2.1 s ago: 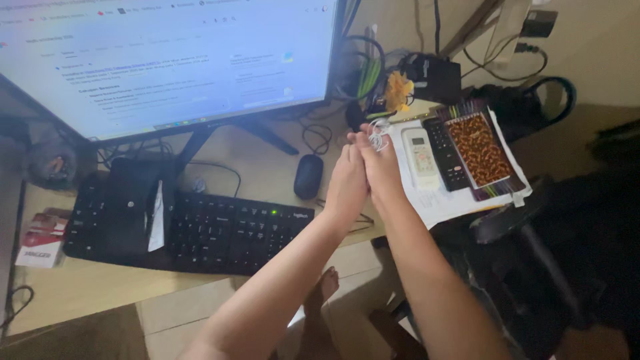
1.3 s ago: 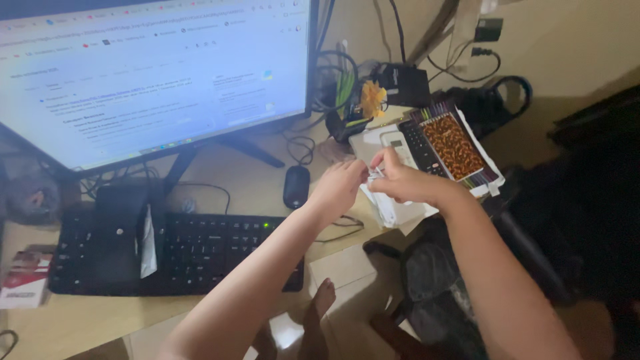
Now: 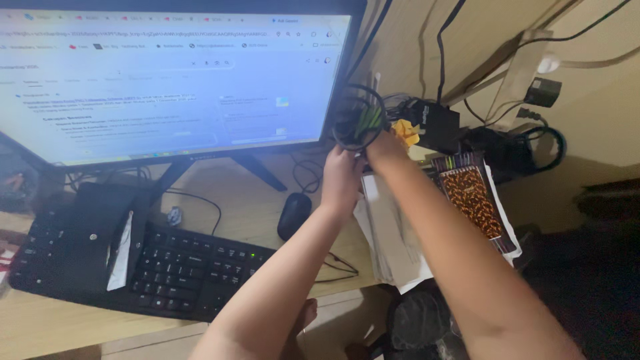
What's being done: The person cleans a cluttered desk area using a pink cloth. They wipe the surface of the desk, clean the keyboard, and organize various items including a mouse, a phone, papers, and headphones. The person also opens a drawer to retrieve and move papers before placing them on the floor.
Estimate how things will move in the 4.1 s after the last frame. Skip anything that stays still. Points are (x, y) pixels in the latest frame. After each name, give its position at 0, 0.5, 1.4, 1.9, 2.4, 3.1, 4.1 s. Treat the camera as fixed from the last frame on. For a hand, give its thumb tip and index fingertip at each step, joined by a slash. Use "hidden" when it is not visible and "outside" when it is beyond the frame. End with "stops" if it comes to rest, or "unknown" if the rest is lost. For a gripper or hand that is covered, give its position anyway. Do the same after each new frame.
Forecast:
white earphones: (359, 154) (367, 159) (399, 155) stops
thin-framed eyeglasses: (337, 267) (337, 267) (337, 267) (348, 250) (380, 245) (488, 194) (513, 216)
left hand: (362, 159)/(362, 143) (359, 155)/(355, 144) (311, 203)/(309, 216) (330, 258)/(331, 257) (352, 248)/(354, 249) (504, 236)/(499, 229) (502, 181)/(500, 179)
right hand: (367, 146)/(367, 136) (373, 149)/(375, 141) (344, 249)/(351, 245) (362, 290)/(359, 274) (400, 276)/(397, 259) (542, 263)/(545, 251) (525, 214)/(525, 216)

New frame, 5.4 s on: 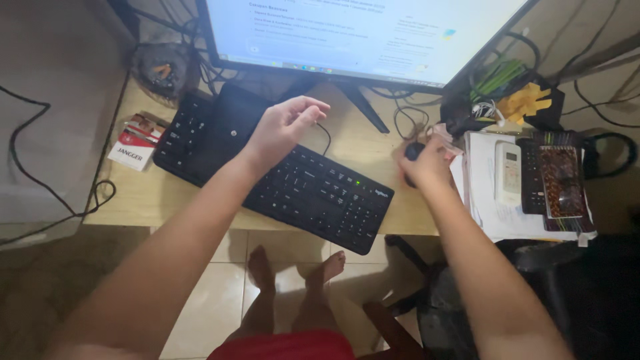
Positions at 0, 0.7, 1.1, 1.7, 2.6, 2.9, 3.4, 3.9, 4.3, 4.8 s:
black computer mouse: (413, 162) (437, 171) stops
pink cloth: (443, 138) (453, 131) (438, 129) (446, 119) (423, 142) stops
black snap wallet: (240, 128) (240, 128) (240, 128) (240, 128) (275, 108) (337, 109) (503, 160) (535, 186) (524, 191) (494, 178)
black Logitech keyboard: (275, 175) (275, 175) (275, 175) (275, 156) (297, 168) stops
left hand: (318, 110)/(327, 108) (380, 157)/(376, 157) (419, 181)/(420, 179) (360, 247)/(378, 230) (275, 130)/(240, 88) (338, 138)/(290, 86) (505, 183)/(448, 113) (540, 199)/(494, 141) (516, 175)/(513, 163) (497, 163)/(485, 143)
right hand: (397, 157)/(432, 137) (468, 136)/(461, 128) (442, 138)/(440, 130) (465, 128)/(463, 116) (298, 111)/(301, 118) (370, 116)/(373, 104) (520, 186)/(536, 186) (548, 195)/(548, 194) (589, 203)/(549, 190) (511, 181)/(501, 163)

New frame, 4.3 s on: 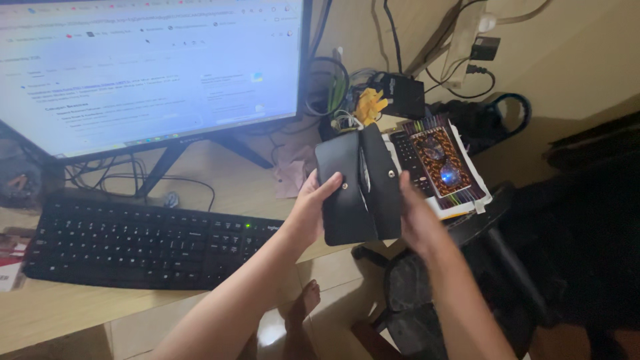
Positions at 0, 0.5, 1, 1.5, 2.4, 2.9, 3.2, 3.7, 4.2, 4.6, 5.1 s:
black snap wallet: (357, 186) (338, 182) (367, 186) (397, 181) (411, 169) (408, 163) (414, 156) (408, 146) (387, 162) (384, 176) (384, 176)
small crumpled foil wrapper: (171, 200) (171, 200) (171, 200) (171, 200) (171, 200) (171, 200) (171, 200) (171, 200) (171, 200) (171, 200) (161, 190)
left hand: (338, 176)/(340, 166) (329, 171)/(320, 155) (359, 176)/(353, 168) (390, 169)/(383, 163) (380, 186)/(373, 172) (406, 161)/(391, 152) (418, 152)/(398, 149) (417, 146)/(396, 142) (379, 186)/(366, 173) (249, 203)/(252, 196) (46, 279)/(47, 272)
right hand: (408, 177)/(383, 176) (343, 182)/(340, 167) (369, 187)/(368, 176) (405, 182)/(404, 167) (421, 153)/(417, 158) (432, 159)/(437, 153) (431, 162)/(431, 152) (426, 160)/(425, 150) (384, 187)/(403, 156) (302, 197)/(298, 185) (157, 209)/(136, 209)

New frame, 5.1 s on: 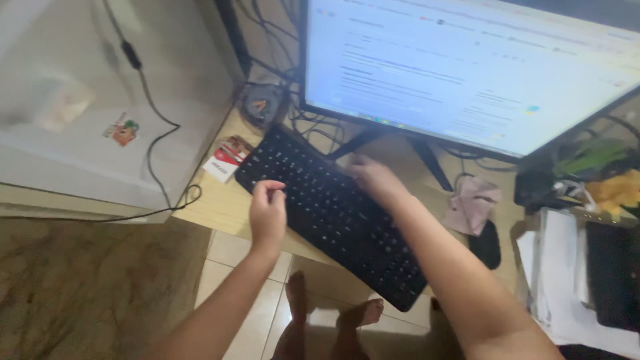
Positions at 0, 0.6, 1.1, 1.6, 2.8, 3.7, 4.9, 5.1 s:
black Logitech keyboard: (333, 215) (333, 215) (333, 215) (326, 212) (347, 213) (337, 187) (357, 185) (352, 173)
left hand: (279, 192)/(281, 188) (336, 157)/(336, 145) (218, 154)/(230, 146) (241, 169)/(237, 157) (249, 140)/(253, 140) (217, 150)/(246, 152) (315, 233)/(328, 234) (314, 221)/(331, 217)
right hand: (357, 178)/(344, 171) (347, 155)/(346, 147) (227, 103)/(227, 101) (299, 175)/(287, 162) (472, 250)/(461, 242) (498, 183)/(462, 183) (503, 205)/(464, 203) (510, 207)/(484, 195)

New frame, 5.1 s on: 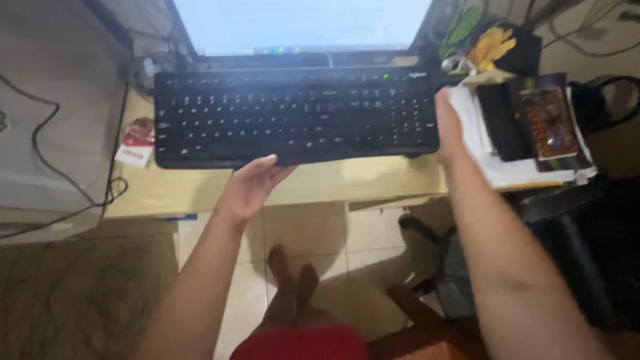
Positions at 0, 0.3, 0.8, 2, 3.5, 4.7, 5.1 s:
pink cloth: hidden hidden hidden (305, 139) hidden hidden (206, 165)
black Logitech keyboard: (297, 117) (298, 107) (293, 96) (281, 101) (279, 104) (270, 111) (287, 114)
left hand: (267, 159)/(283, 149) (270, 145)/(284, 133) (263, 135)/(274, 117) (245, 130)/(258, 116) (235, 140)/(248, 134) (237, 146)/(248, 140) (259, 144)/(272, 129)
right hand: (440, 90)/(417, 91) (386, 107)/(397, 87) (418, 106)/(426, 98) (316, 135)/(306, 125) (236, 209)/(223, 191) (245, 153)/(248, 140) (352, 155)/(357, 149)

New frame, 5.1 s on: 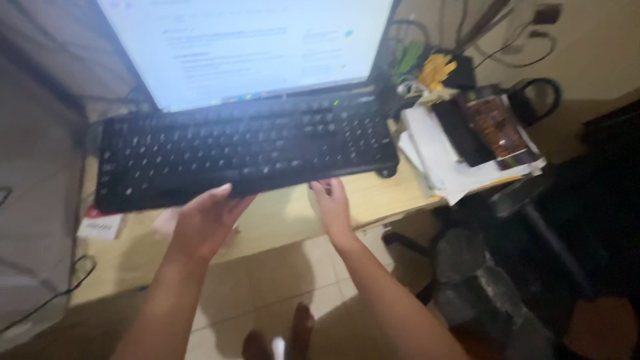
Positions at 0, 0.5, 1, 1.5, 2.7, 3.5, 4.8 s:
pink cloth: (166, 222) (166, 222) (166, 222) (165, 239) (116, 237) hidden hidden
black Logitech keyboard: (248, 153) (241, 164) (244, 142) (209, 129) (223, 140) (211, 147) (245, 158)
left hand: (224, 188)/(235, 170) (224, 201)/(232, 183) (215, 186)/(227, 172) (168, 165)/(185, 154) (189, 179)/(198, 176) (191, 201)/(194, 185) (219, 198)/(233, 183)
right hand: (314, 185)/(318, 179) (423, 81)/(426, 77) (411, 129)/(413, 119) (195, 223)/(183, 209) (164, 235)/(152, 224) (193, 231)/(182, 222) (338, 179)/(332, 178)

